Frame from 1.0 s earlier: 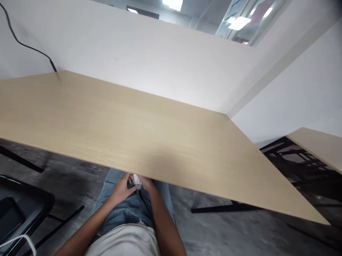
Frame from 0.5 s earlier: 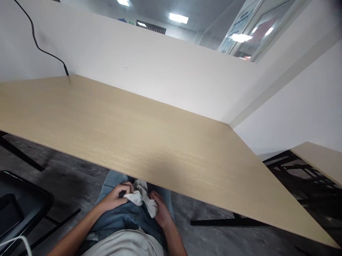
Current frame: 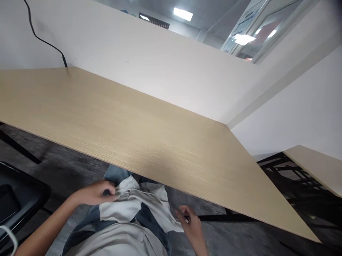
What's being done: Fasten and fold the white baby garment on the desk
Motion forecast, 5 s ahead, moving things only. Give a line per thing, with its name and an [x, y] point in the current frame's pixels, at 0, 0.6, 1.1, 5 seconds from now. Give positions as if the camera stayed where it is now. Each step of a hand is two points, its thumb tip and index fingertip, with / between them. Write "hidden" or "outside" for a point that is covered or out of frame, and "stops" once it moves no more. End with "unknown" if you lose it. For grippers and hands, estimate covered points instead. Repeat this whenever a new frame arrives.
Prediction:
white patterned baby garment: [141, 201] [140, 200] [149, 216] [123, 207]
left hand: [115, 193]/[111, 193] [119, 187]/[118, 190] [119, 190]/[119, 192] [11, 195]/outside
right hand: [177, 209]/[179, 210] [166, 208]/[167, 212] [191, 212]/[191, 215] [141, 208]/[143, 207]

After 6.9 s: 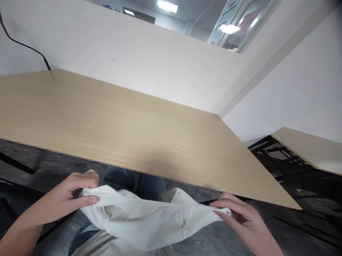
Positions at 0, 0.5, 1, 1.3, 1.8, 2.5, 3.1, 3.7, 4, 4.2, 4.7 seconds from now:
white patterned baby garment: [150, 222] [135, 184] [149, 160] [150, 137] [151, 133] [159, 133] [161, 134] [155, 134] [157, 132] [162, 132] [163, 132]
right hand: [215, 208]/[211, 209] [225, 184]/[225, 186] [215, 145]/[209, 148] [185, 128]/[183, 129] [180, 128]/[181, 131] [186, 124]/[188, 131] [187, 117]/[182, 123] [174, 138]/[176, 140] [179, 134]/[179, 134] [187, 130]/[186, 130] [184, 136]/[187, 136]

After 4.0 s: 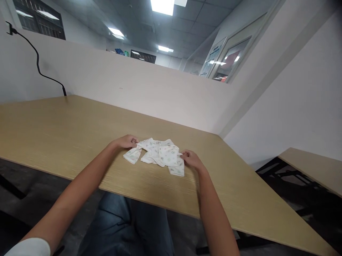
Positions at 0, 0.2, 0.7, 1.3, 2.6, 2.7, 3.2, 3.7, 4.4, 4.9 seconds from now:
left hand: [138, 148]/[137, 147] [137, 142]/[137, 140] [131, 141]/[131, 134] [135, 140]/[131, 140] [138, 142]/[138, 138] [137, 141]/[137, 138] [136, 142]/[136, 139] [136, 142]/[137, 139] [138, 158]/[133, 157] [141, 156]/[133, 150]
right hand: [180, 156]/[181, 157] [188, 153]/[187, 152] [185, 159]/[189, 159] [199, 154]/[199, 153] [180, 152]/[181, 149] [180, 152]/[182, 149] [178, 154]/[178, 149] [177, 155]/[177, 150] stops

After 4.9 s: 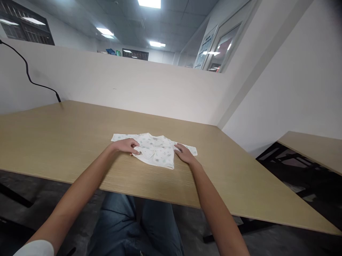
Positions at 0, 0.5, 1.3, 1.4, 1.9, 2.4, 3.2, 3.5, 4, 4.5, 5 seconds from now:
left hand: [139, 154]/[131, 149] [139, 144]/[130, 146] [136, 139]/[136, 139] [136, 139]/[136, 139] [135, 140]/[136, 139] [135, 140]/[135, 139] [150, 150]/[151, 146] [151, 155]/[153, 147] [152, 153]/[152, 144] [153, 154]/[151, 145] [149, 146]/[148, 140]
right hand: [175, 150]/[174, 145] [176, 150]/[174, 146] [151, 166]/[159, 171] [151, 165]/[158, 168] [148, 162]/[149, 164] [156, 166]/[159, 166] [156, 151]/[154, 146] [154, 154]/[156, 146] [155, 149]/[152, 147] [154, 152]/[157, 145] [160, 149]/[161, 142]

